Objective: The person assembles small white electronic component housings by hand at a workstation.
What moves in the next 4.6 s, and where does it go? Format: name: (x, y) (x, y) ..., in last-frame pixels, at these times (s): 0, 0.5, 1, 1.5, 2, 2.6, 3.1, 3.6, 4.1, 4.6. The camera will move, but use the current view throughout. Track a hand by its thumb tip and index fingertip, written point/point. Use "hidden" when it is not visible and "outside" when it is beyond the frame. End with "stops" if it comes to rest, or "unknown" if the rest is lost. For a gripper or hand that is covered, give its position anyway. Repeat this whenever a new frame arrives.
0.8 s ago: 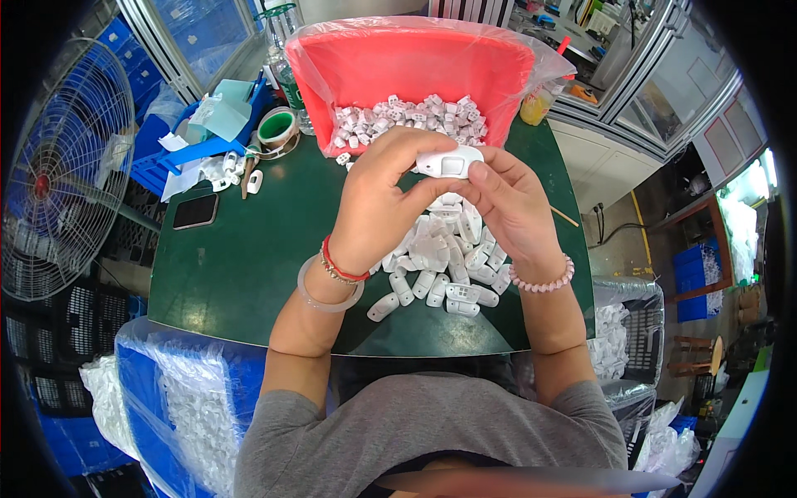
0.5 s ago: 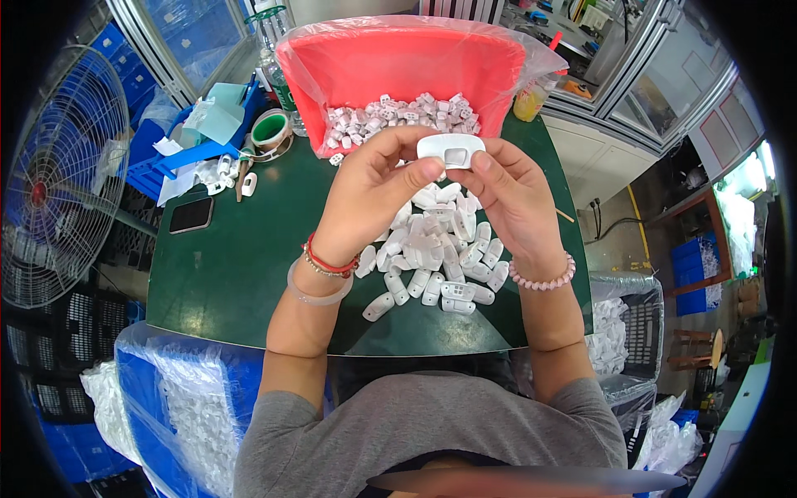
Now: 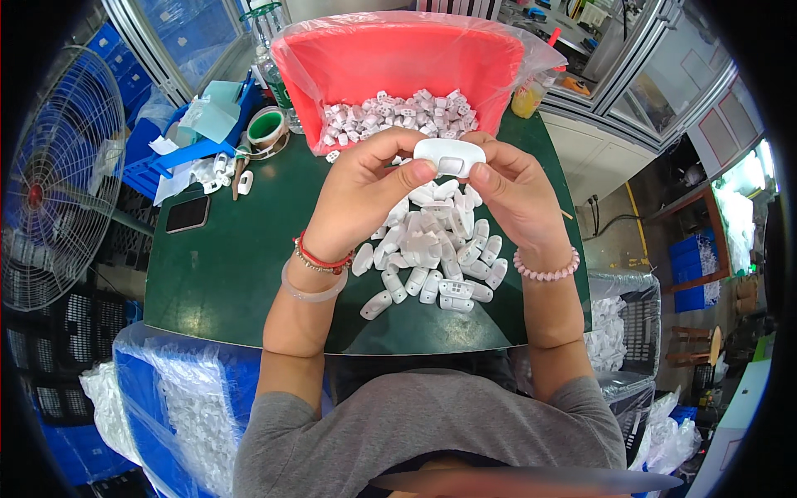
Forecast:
white oval plastic housing: (450, 157) (449, 152) (235, 164) hidden hidden hidden hidden hidden hidden hidden
white oval plastic housing: (245, 182) (245, 182) (260, 161) (268, 151) (412, 127) (398, 139) (421, 143) (435, 153) (444, 156) (437, 156)
small white plastic insert: hidden hidden (440, 171) (440, 171) (444, 161) (453, 132) (472, 156) (432, 153) (441, 155) (433, 156)
left hand: (433, 163)/(439, 152) (431, 154)/(440, 150) (265, 173)/(247, 162) (274, 158)/(262, 146) (411, 153)/(420, 110) (408, 165)/(412, 120) (418, 174)/(424, 126) (429, 178)/(442, 135) stops
right hand: (476, 169)/(459, 159) (477, 155)/(453, 150) (442, 207)/(451, 207) (448, 169)/(439, 160) (446, 170)/(450, 161) (475, 138)/(462, 118) (461, 180)/(477, 144) (467, 162)/(453, 138) (471, 155)/(447, 149) (473, 159)/(448, 148)

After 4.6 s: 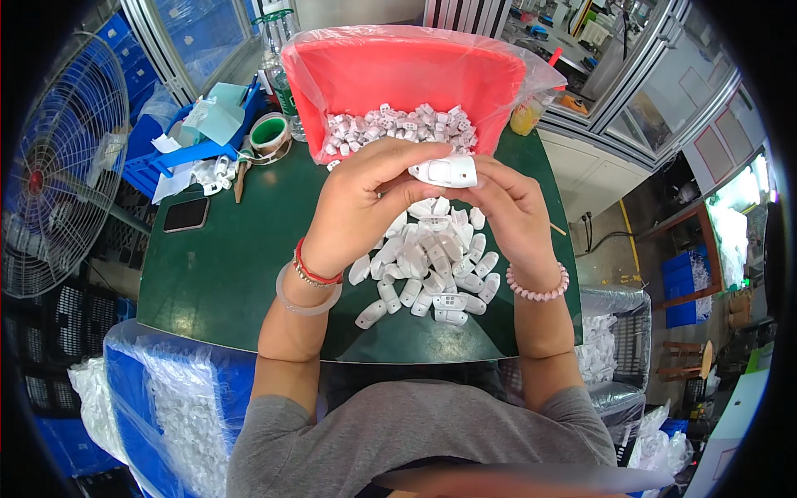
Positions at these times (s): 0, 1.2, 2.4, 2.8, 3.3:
white oval plastic housing: (443, 172) (457, 166) (453, 160) (380, 299) hidden
small white plastic insert: (440, 172) (458, 172) (479, 188) hidden hidden
white oval plastic shell: (371, 314) (371, 314) (371, 314) (383, 310) (396, 306)
left hand: (428, 191)/(443, 151) (434, 166)/(444, 161) (437, 162)/(447, 157) (377, 310)/(374, 304) (405, 314)/(396, 288)
right hand: (474, 176)/(450, 164) (477, 179)/(462, 166) (479, 166)/(460, 165) (467, 309)/(478, 284) (441, 322)/(458, 284)

